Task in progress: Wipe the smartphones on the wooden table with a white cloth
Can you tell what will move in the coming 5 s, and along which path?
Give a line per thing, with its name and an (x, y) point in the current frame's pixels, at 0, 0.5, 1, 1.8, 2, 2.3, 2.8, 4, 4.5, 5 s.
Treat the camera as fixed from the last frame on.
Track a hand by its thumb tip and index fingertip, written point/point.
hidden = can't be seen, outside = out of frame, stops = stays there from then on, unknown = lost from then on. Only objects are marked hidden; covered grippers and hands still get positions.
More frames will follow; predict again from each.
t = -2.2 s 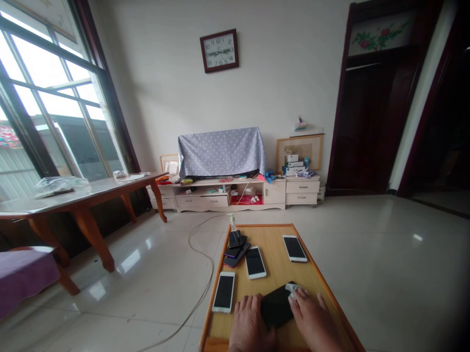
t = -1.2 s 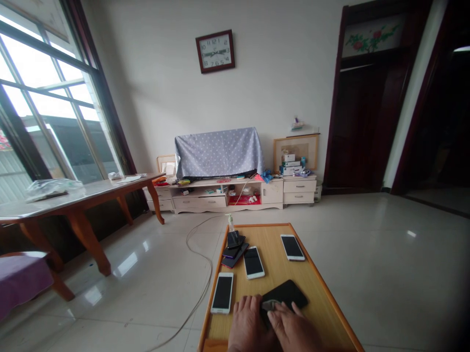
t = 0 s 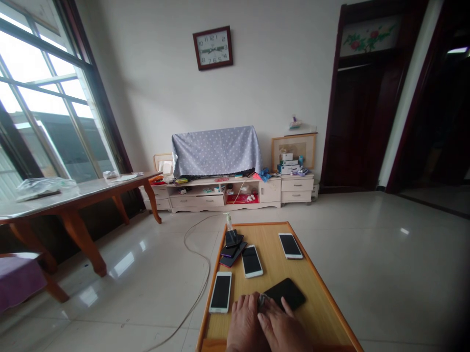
black smartphone: (281, 300) (280, 297) (281, 296) (275, 301) (275, 301) (280, 296) (280, 299) (280, 305) (277, 308) (275, 309)
small white cloth: (262, 300) (260, 294) (259, 291) (279, 276) (277, 277) (261, 295) (272, 284) (268, 312) (282, 304) (281, 307)
left hand: (265, 320)/(261, 299) (265, 320)/(261, 297) (266, 319)/(261, 294) (265, 324)/(257, 292) (265, 324)/(257, 291) (261, 322)/(258, 292) (263, 320)/(260, 295) (268, 332)/(261, 305) (268, 335)/(259, 311) (265, 337)/(257, 311)
right hand: (262, 314)/(258, 305) (265, 318)/(256, 300) (265, 310)/(257, 294) (280, 291)/(273, 281) (278, 295)/(271, 282) (262, 315)/(250, 298) (271, 304)/(266, 289) (269, 331)/(265, 318) (281, 325)/(279, 312) (277, 327)/(276, 316)

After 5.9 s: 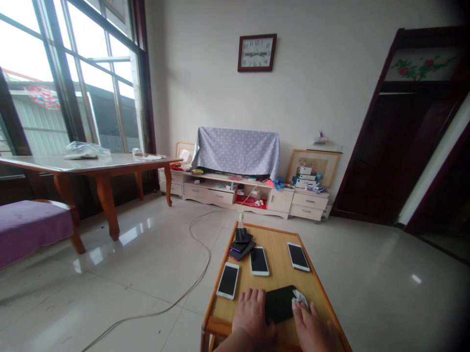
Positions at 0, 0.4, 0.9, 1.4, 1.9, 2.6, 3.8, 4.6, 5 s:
small white cloth: (299, 297) (274, 296) (270, 299) (268, 295) (285, 282) (284, 292) (285, 290) (269, 295) (273, 286)
left hand: (273, 326)/(267, 300) (273, 321)/(267, 299) (274, 320)/(266, 296) (270, 319)/(266, 294) (273, 323)/(266, 295) (273, 324)/(268, 301) (273, 318)/(269, 295) (268, 318)/(263, 284) (273, 317)/(264, 284)
right hand: (294, 309)/(293, 304) (277, 309)/(273, 303) (271, 312)/(264, 303) (268, 313)/(258, 302) (281, 299)/(279, 288) (287, 306)/(281, 297) (277, 306)/(281, 291) (268, 316)/(255, 300) (277, 297)/(271, 284)

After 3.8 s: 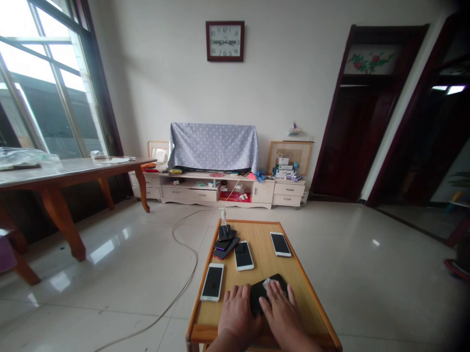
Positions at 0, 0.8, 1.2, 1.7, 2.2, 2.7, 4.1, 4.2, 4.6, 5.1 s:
small white cloth: (267, 284) (252, 292) (256, 282) (254, 298) (256, 301) (275, 275) (285, 285) (275, 289) (275, 279) (280, 293)
left hand: (257, 315)/(253, 292) (253, 316)/(247, 282) (257, 314)/(247, 281) (253, 313)/(249, 286) (254, 315)/(250, 287) (257, 317)/(253, 292) (264, 316)/(257, 293) stops
right hand: (261, 302)/(264, 285) (252, 314)/(239, 301) (260, 292)/(255, 279) (255, 312)/(250, 297) (256, 316)/(253, 300) (269, 283)/(271, 275) (279, 299)/(282, 286) (271, 303)/(273, 289) (274, 289)/(273, 278) (281, 308)/(276, 294)

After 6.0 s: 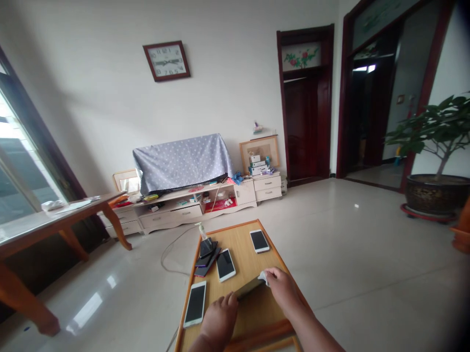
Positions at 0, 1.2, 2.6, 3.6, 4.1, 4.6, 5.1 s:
black smartphone: (248, 287) (253, 285) (247, 294) (239, 300) stops
small white cloth: (264, 278) (268, 274) (264, 279) (236, 297) (232, 302) (230, 299) (245, 278)
left hand: (233, 306)/(238, 300) (253, 304)/(242, 282) (242, 312)/(233, 291) (228, 327)/(222, 300) (228, 328)/(221, 298) (226, 326)/(218, 295) (228, 330)/(218, 294)
right hand: (267, 271)/(263, 274) (269, 267)/(269, 270) (267, 270)/(267, 273) (236, 316)/(232, 300) (233, 313)/(231, 302) (233, 307)/(230, 297) (241, 288)/(242, 278)

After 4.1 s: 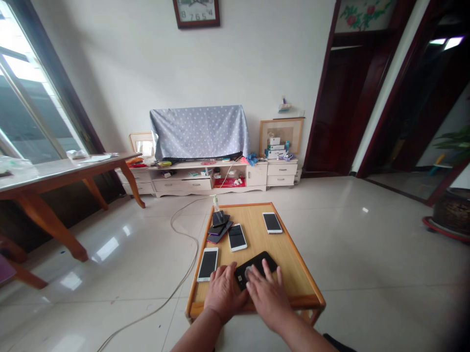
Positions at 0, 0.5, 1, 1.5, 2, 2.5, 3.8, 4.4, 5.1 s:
small white cloth: (249, 271) (247, 268) (261, 253) (264, 256) (271, 264) (273, 267) (253, 268) (260, 257) (238, 266)
right hand: (252, 281)/(248, 270) (250, 275)/(246, 266) (258, 260)/(257, 252) (260, 265)/(259, 257) (269, 275)/(269, 263) (269, 281)/(268, 268) (254, 275)/(251, 268) (257, 267)/(255, 259) (243, 270)/(238, 264)

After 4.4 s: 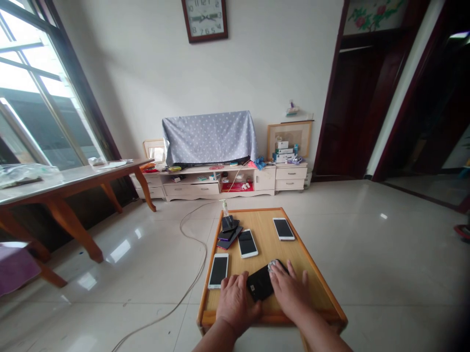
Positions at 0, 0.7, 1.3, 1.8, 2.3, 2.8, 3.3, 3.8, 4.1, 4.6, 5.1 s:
small white cloth: (273, 265) (251, 274) (251, 281) (257, 291) (267, 296) (261, 291) (258, 283) (262, 275) (273, 263) (262, 262) (267, 265)
left hand: (257, 305)/(250, 276) (259, 301)/(251, 275) (257, 302)/(251, 279) (261, 308)/(255, 283) (262, 307)/(255, 286) (261, 309)/(255, 286) (259, 306)/(254, 285) (257, 304)/(250, 275) stops
right hand: (271, 276)/(268, 267) (256, 279)/(250, 272) (255, 291)/(250, 279) (260, 308)/(254, 293) (270, 317)/(264, 298) (262, 306)/(259, 293) (260, 298)/(257, 286) (262, 289)/(260, 277) (270, 273)/(268, 265) (265, 272)/(261, 263) (264, 279)/(260, 269)

